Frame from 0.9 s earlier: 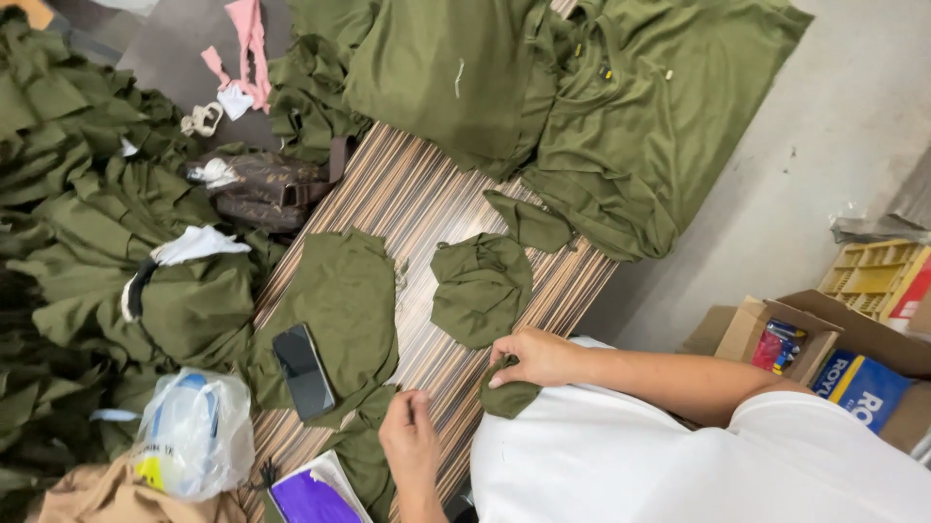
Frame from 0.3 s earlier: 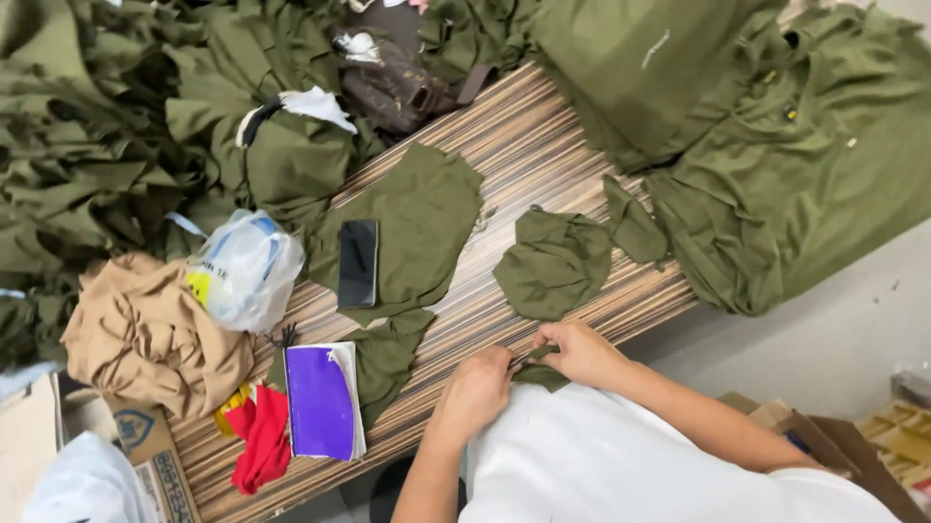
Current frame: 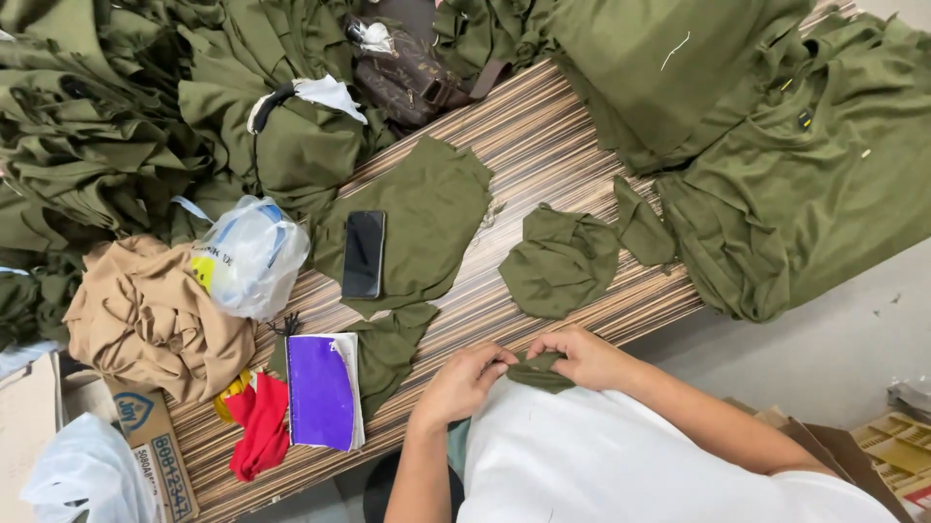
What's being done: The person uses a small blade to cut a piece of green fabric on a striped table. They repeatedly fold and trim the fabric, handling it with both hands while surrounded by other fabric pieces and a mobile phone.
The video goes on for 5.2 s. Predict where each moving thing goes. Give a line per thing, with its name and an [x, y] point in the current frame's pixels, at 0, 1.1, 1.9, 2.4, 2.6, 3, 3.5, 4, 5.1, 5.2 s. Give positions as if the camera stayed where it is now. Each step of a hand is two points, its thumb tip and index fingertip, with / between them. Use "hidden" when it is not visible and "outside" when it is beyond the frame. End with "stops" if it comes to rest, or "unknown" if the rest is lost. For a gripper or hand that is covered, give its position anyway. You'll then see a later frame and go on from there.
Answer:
small green fabric piece: [540, 372] [543, 352] [548, 333] [524, 328] [532, 324] [543, 330] [513, 331] [548, 334] [538, 322] [539, 322]
small dark cutting blade: hidden [440, 316] [492, 330] [460, 314] [469, 335] [478, 350] [482, 339] [478, 332] [504, 332] [506, 332]
left hand: [502, 365]/[508, 363] [473, 305]/[481, 314] [512, 324]/[504, 319] [477, 301]/[478, 302] [501, 325]/[498, 319] [522, 340]/[497, 314] [495, 320]/[505, 336] [503, 315]/[508, 314] [518, 327]/[516, 324] [518, 331]/[515, 327]
right hand: [546, 371]/[531, 364] [546, 339]/[545, 336] [546, 310]/[553, 312] [542, 328]/[542, 321] [541, 309]/[543, 305] [546, 310]/[543, 315] [537, 328]/[531, 316] [542, 302]/[540, 305] [530, 323]/[522, 299] [531, 322]/[522, 299]

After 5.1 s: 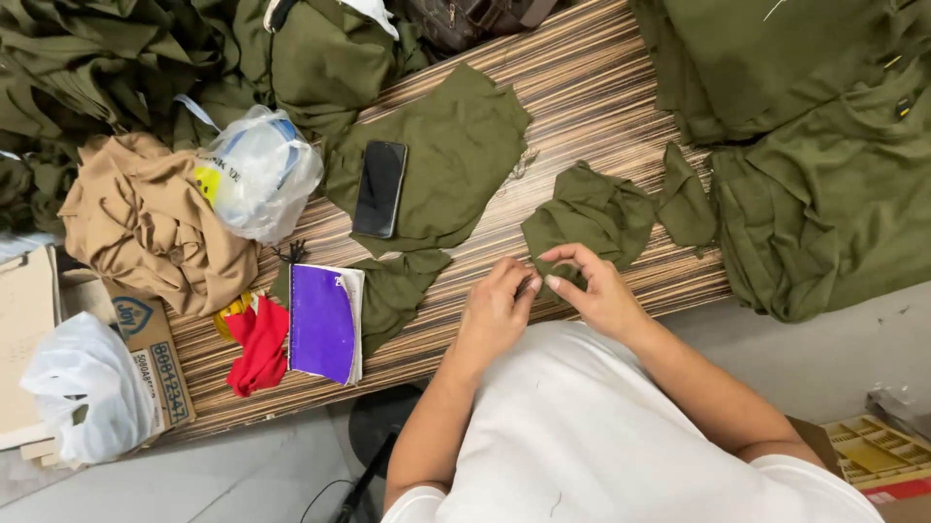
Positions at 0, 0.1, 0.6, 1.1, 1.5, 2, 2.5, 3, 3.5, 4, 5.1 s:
small green fabric piece: [559, 282] [560, 281] [569, 283] [566, 288] [564, 293] [565, 293] [578, 307] [582, 302] [573, 304] [576, 307] [536, 266]
small dark cutting blade: [521, 288] [523, 287] [506, 283] [524, 312] [520, 310] [518, 309] [520, 307] [527, 305] [534, 302] [538, 310] hidden
left hand: [537, 284]/[535, 280] [536, 289]/[533, 283] [516, 278]/[513, 278] [544, 295]/[539, 289] [526, 288]/[526, 291] [531, 289]/[529, 300] [543, 298]/[542, 306] [543, 327]/[542, 331] [565, 300]/[558, 290] [560, 309]/[556, 300] [495, 250]/[484, 226]
right hand: [549, 281]/[545, 255] [550, 281]/[544, 255] [552, 279]/[546, 263] [554, 278]/[553, 263] [550, 287]/[548, 272] [543, 293]/[537, 282] [548, 300]/[544, 290] [581, 322]/[575, 321] [560, 291]/[551, 292] [561, 301]/[552, 296] [583, 288]/[585, 266]

